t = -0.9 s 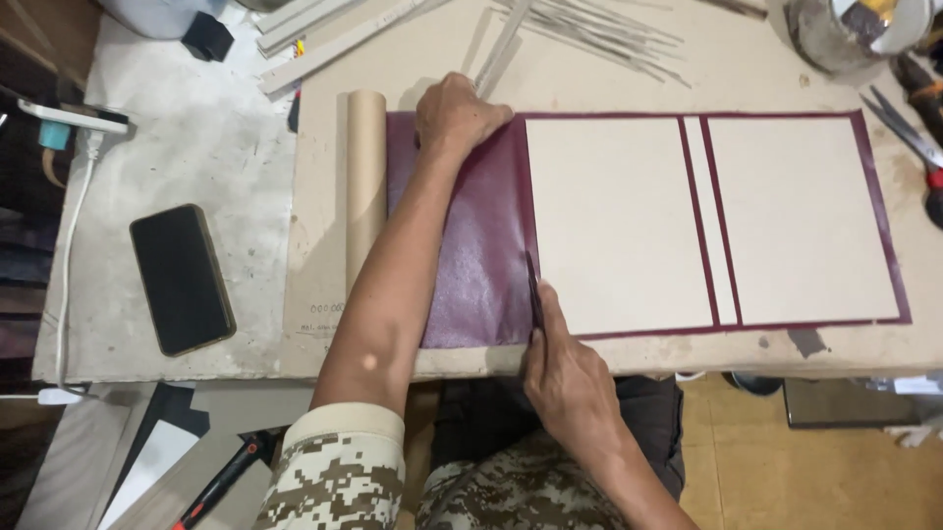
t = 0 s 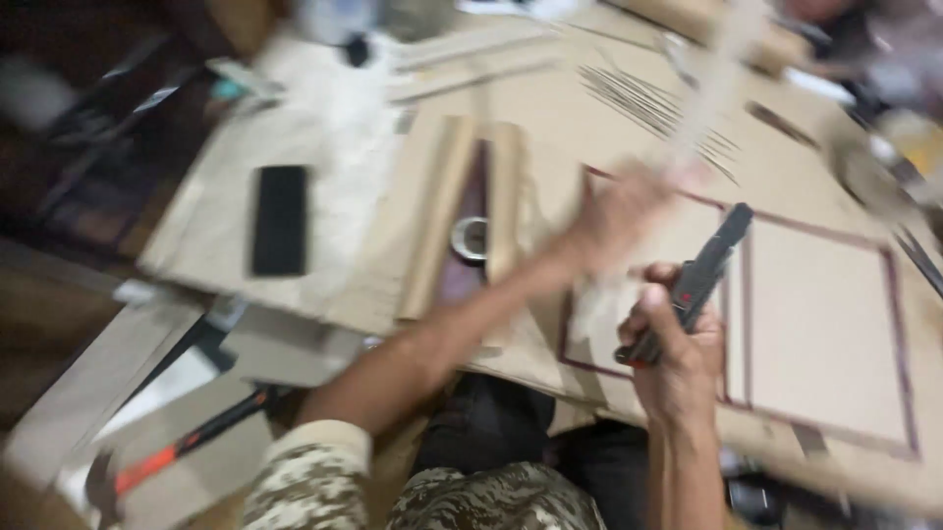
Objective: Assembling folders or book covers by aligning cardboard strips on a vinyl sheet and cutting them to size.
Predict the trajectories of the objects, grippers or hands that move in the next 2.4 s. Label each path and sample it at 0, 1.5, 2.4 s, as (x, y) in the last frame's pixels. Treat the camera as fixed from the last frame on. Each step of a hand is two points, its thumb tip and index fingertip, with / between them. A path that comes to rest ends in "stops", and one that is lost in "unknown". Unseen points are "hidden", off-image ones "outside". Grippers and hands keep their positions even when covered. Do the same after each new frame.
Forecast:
dark utility knife: (693, 283) (915, 463) (918, 364)
long pale cardboard strip: (713, 85) (895, 413) (630, 215)
left hand: (661, 192)/(674, 199) (356, 289)/(369, 262) (595, 277)/(595, 272)
right hand: (648, 290)/(653, 289) (869, 450)/(875, 457) (855, 373)/(896, 338)

